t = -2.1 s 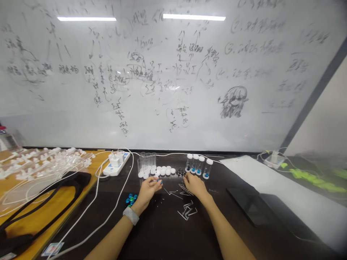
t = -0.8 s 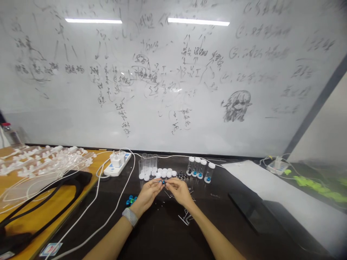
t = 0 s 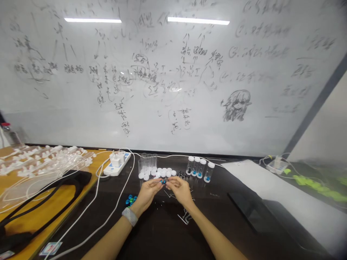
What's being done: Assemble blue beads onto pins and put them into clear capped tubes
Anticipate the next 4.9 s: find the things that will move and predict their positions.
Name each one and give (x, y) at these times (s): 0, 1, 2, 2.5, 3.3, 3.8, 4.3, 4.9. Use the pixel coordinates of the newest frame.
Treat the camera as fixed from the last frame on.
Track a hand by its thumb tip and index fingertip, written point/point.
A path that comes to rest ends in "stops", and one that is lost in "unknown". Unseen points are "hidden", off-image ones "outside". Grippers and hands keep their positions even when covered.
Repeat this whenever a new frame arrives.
right hand: (166, 183)/(168, 181) (171, 179)/(169, 190) (171, 180)/(169, 188) (170, 183)/(169, 182) stops

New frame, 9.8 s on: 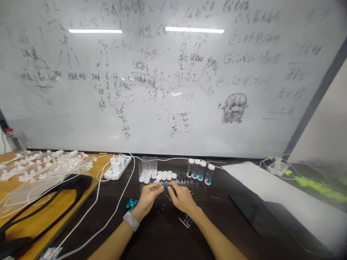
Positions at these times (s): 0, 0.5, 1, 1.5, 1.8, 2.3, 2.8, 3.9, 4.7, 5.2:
blue bead on pin: (165, 187) (166, 187) (165, 187) (165, 187) (168, 183) (173, 180) (174, 180) (169, 181) (162, 183) hidden
left hand: (164, 188)/(163, 184) (164, 188)/(163, 184) (164, 186)/(165, 185) (164, 186)/(164, 187) (165, 181)/(163, 178) (157, 171)/(157, 173) (166, 185)/(164, 176) (162, 185)/(163, 179) (163, 185)/(163, 180) (166, 189)/(167, 183)
right hand: (170, 188)/(168, 187) (169, 189)/(168, 189) (169, 188)/(167, 188) (168, 187)/(167, 193) (170, 182)/(168, 184) (175, 178)/(171, 178) (176, 178)/(173, 178) (177, 178)/(176, 179) (173, 181)/(168, 181) (174, 181)/(166, 186)

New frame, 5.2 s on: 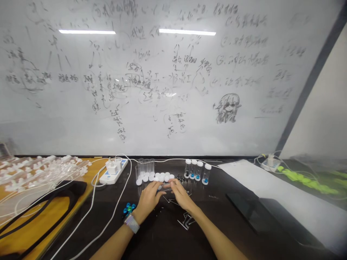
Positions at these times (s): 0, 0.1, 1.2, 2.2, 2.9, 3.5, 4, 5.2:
clear tube: (164, 186) (164, 186) (155, 186) (158, 184) (158, 185) (161, 186) (161, 187) (189, 174)
white tube cap: hidden hidden hidden hidden (165, 178) (161, 179) (159, 179) (191, 165)
left hand: (164, 191)/(165, 185) (164, 190)/(164, 184) (159, 185)/(155, 182) (165, 190)/(159, 186) (161, 190)/(158, 183) (165, 193)/(164, 183) (162, 193)/(164, 182) (164, 189)/(163, 184)
right hand: (171, 182)/(164, 188) (172, 183)/(165, 184) (167, 198)/(166, 199) (160, 175)/(157, 175) (164, 182)/(165, 177) (164, 179)/(158, 175) (163, 180)/(157, 176) (188, 171)/(191, 162)

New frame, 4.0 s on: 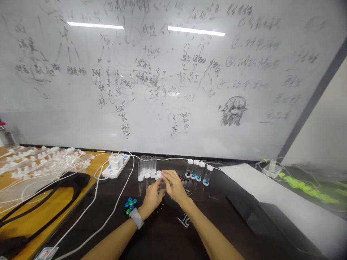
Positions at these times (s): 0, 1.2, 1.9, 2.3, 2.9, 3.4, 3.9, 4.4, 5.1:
clear tube: (162, 184) (190, 174) stops
white tube cap: (162, 176) (192, 165) stops
pile of blue and green beads: (131, 205) (131, 205) (128, 209) (132, 203) (140, 191) stops
blue bead: hidden hidden hidden hidden (146, 194) (163, 183) (164, 187) (163, 182) (168, 188)
thin metal pin: hidden hidden hidden hidden hidden (176, 201) (177, 201) (170, 183) (168, 183)
left hand: (163, 190)/(166, 179) (165, 186)/(164, 181) (144, 166)/(144, 166) (146, 168)/(146, 168) (148, 173)/(149, 174) (161, 179)/(164, 181) (165, 185)/(164, 184) (165, 185)/(164, 181) (170, 190)/(168, 185)
right hand: (165, 177)/(159, 173) (190, 171)/(193, 162) (120, 224)/(127, 197) (133, 198)/(133, 195) (148, 199)/(146, 194) (163, 185)/(162, 182) (175, 198)/(176, 197) (176, 186)/(173, 187) (170, 180)/(168, 180)

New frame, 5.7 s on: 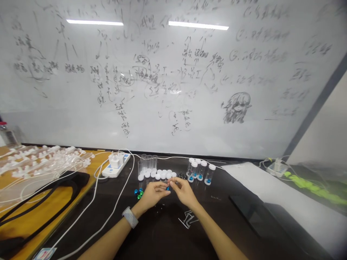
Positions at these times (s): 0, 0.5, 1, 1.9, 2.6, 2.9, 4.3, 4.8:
blue bead: (169, 188) (166, 189) (165, 183) (160, 179) (164, 184) stops
thin metal pin: (168, 184) (165, 185) (164, 183) (157, 180) (161, 184) stops
left hand: (171, 193)/(170, 187) (168, 193)/(169, 188) (165, 187)/(166, 182) (164, 183)/(161, 176) (167, 188)/(166, 181) stops
right hand: (170, 181)/(167, 183) (167, 183)/(164, 185) (169, 180)/(169, 175) (154, 201)/(152, 203) (167, 182)/(165, 182) (167, 182)/(166, 184) (168, 186)/(165, 189) (167, 184)/(165, 184)

